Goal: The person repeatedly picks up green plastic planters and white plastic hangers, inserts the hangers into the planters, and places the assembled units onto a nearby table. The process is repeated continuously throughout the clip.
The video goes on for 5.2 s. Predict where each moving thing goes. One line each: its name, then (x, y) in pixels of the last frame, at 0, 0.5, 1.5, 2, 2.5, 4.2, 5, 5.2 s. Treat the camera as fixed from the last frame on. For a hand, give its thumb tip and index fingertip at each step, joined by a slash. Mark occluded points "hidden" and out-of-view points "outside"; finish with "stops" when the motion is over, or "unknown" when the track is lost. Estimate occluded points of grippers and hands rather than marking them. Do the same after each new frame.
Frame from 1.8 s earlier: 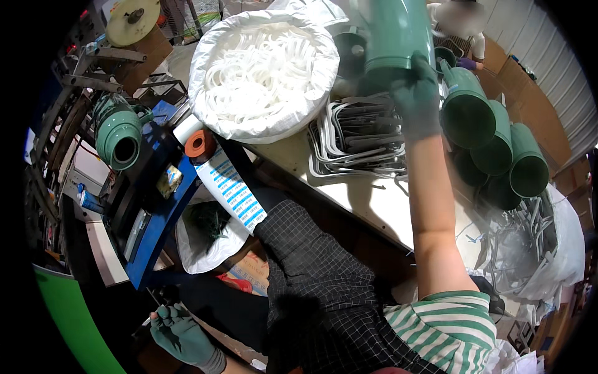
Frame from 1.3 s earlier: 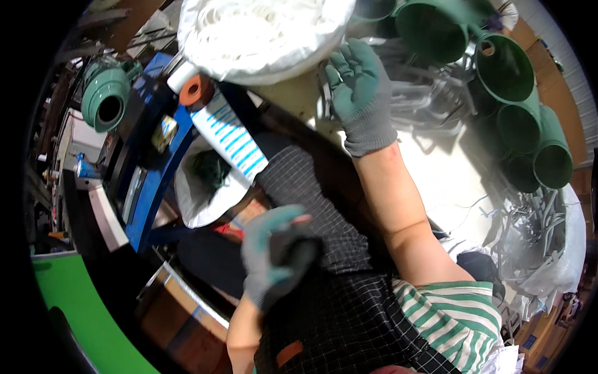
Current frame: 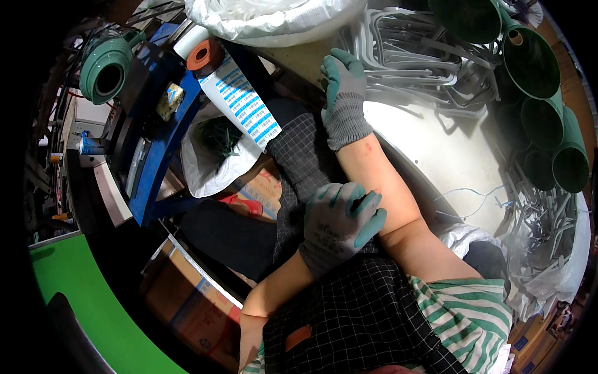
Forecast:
green plastic jug shell: hidden hidden hidden hidden hidden (268, 347) (177, 218) (217, 206)
left hand: (374, 214)/(376, 196) (346, 181)/(332, 167) (314, 168)/(313, 160) (299, 167)/(290, 166) (348, 210)/(337, 185) (261, 337)/(272, 326) (242, 263)/(190, 280) (248, 242)/(209, 259)
right hand: (325, 57)/(332, 53) (314, 72)/(319, 65) (272, 136)/(271, 117) (274, 131)/(271, 123) (271, 130)/(270, 122) (292, 187)/(287, 183) (171, 196)/(170, 123) (226, 157)/(228, 96)

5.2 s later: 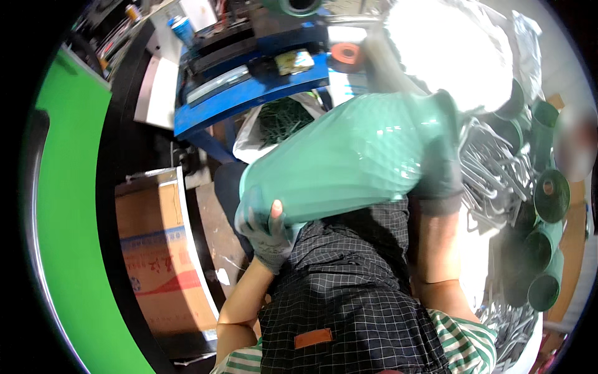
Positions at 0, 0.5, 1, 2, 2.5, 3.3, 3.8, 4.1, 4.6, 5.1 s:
green plastic jug shell: (346, 157) (321, 215) (310, 213) (319, 211) (319, 214) (307, 197) (313, 190) (312, 196) (310, 201) (310, 201)
white plastic ring: hidden hidden hidden hidden hidden (302, 181) (305, 188) (307, 192) (310, 198) (310, 198)
left hand: (300, 214)/(273, 199) (315, 244)/(318, 214) (311, 254)/(321, 232) (342, 239)/(316, 196) (330, 228)/(323, 194) (313, 211)/(300, 183) (295, 187)/(301, 167) (291, 193)/(305, 182) (305, 124)/(307, 114) (337, 94)/(332, 86)
right hand: (428, 131)/(421, 104) (319, 245)/(304, 189) (302, 235)/(307, 194) (441, 105)/(444, 105) (419, 93)/(420, 81) (316, 227)/(316, 204) (304, 213)/(307, 199) (308, 219)/(304, 208) (356, 116)/(353, 108) (338, 108)/(347, 88)

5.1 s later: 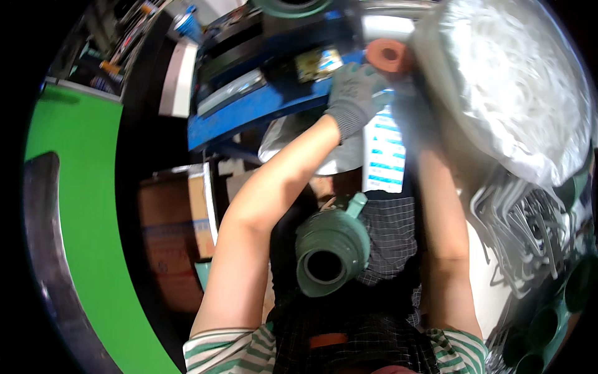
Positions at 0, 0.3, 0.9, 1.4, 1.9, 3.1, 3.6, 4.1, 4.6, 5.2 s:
green plastic jug shell: (292, 7) (292, 7) (292, 7) (292, 7) (292, 7) (286, 271) (316, 264) (326, 260) (339, 265) (337, 265)
green plastic jug shell: (332, 249) (332, 249) (354, 264) (334, 240) (334, 241) (395, 29) outside outside stops
small blue and white sticker: hidden hidden (354, 209) (292, 204) (301, 198) hidden hidden hidden hidden hidden
left hand: (386, 98)/(381, 87) (386, 97)/(380, 89) (338, 219)/(336, 213) (282, 216)/(283, 206) (268, 217)/(256, 208) (301, 281)/(281, 283) (312, 283)/(311, 282) (312, 287)/(310, 284) (321, 300)/(317, 297) (327, 310)/(330, 301)
right hand: (389, 110)/(401, 84) (394, 102)/(401, 88) (417, 279)/(388, 262) (376, 312)/(412, 264) (373, 311)/(411, 266) (490, 154)/(494, 86) outside (349, 117)/(346, 105) (516, 178)/(515, 190) (582, 245)/(569, 226)

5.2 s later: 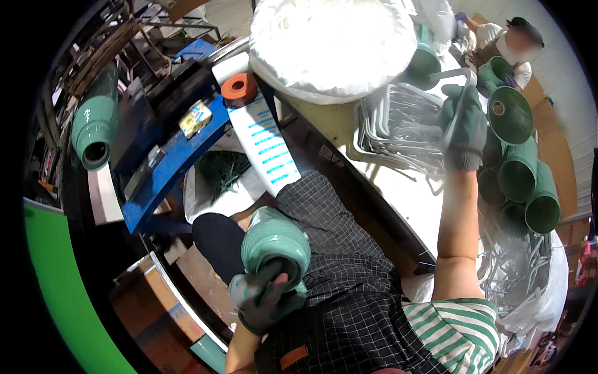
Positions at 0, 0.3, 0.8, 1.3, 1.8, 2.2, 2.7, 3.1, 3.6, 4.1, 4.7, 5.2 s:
green plastic jug shell: (276, 248) (265, 250) (266, 255) (275, 265) (279, 281) (273, 286) (238, 268) (378, 26) (470, 88) stops
grey U-shaped plastic handle: (462, 82) (260, 270) (201, 202) (209, 188) (205, 200) (208, 217) (216, 254) hidden hidden hidden hidden hidden
left hand: (297, 294)/(285, 276) (246, 242)/(227, 222) (201, 229)/(211, 230) (207, 246)/(223, 249) (217, 270)/(203, 258) (240, 318)/(230, 286) (170, 299)/(164, 263) (150, 268)/(138, 235) (235, 247)/(239, 233) (336, 219)/(327, 214) (322, 242)/(319, 233) (325, 241)/(318, 236)
right hand: (462, 88)/(443, 91) (324, 277)/(296, 253) (287, 280)/(257, 242) (294, 298)/(281, 281) (263, 216)/(252, 202) (257, 239)/(242, 227) (279, 203)/(284, 180) (472, 103)/(439, 77) (450, 83)/(439, 79) (333, 134)/(326, 132) (296, 168)/(295, 160) (294, 172)/(294, 163)

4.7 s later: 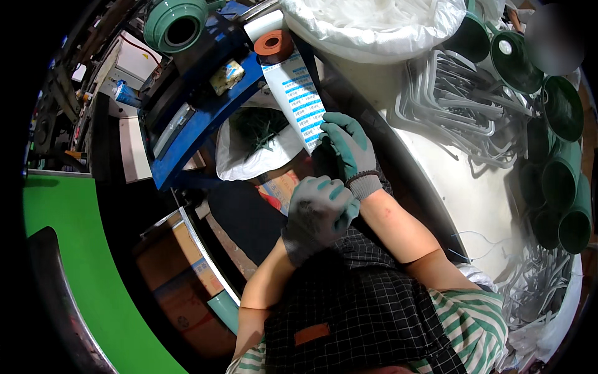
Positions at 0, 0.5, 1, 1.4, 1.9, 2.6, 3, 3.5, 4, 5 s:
left hand: (349, 210)/(347, 200) (353, 209)/(345, 203) (322, 204)/(322, 205) (320, 205)/(321, 208) (322, 205)/(322, 208) (351, 219)/(345, 213) (352, 218)/(344, 214) (352, 219)/(346, 216) (344, 217)/(350, 213) (346, 217)/(352, 212)
right hand: (326, 126)/(326, 118) (324, 131)/(325, 121) (297, 153)/(296, 142) (295, 158)/(293, 149) (297, 159)/(290, 153) (318, 194)/(320, 190) (327, 156)/(316, 164) (334, 152)/(319, 161) (333, 149)/(320, 159) (339, 147)/(324, 156)

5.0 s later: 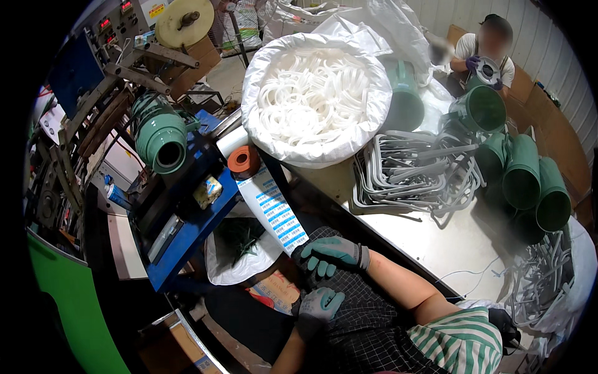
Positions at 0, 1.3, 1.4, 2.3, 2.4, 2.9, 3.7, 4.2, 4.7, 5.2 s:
green plastic jug shell: hidden (204, 372) (193, 360) (297, 300) (288, 310) (278, 308) (287, 300) (293, 299) (275, 305) (273, 292)
left hand: (337, 302)/(341, 296) (207, 368)/(194, 369) (207, 373)/(191, 371) (306, 321)/(284, 297) (313, 335)/(298, 318) (303, 325)/(284, 314) (312, 306)/(275, 292) (302, 310)/(271, 292) (286, 313)/(267, 306) (269, 309)/(254, 293)
right hand: (315, 244)/(305, 255) (292, 284)/(286, 278) (274, 299)/(266, 288) (315, 318)/(295, 274) (305, 329)/(275, 294) (286, 325)/(263, 297) (336, 191)/(338, 186) (309, 129)/(316, 123) (284, 315)/(273, 302) (281, 313)/(270, 304)

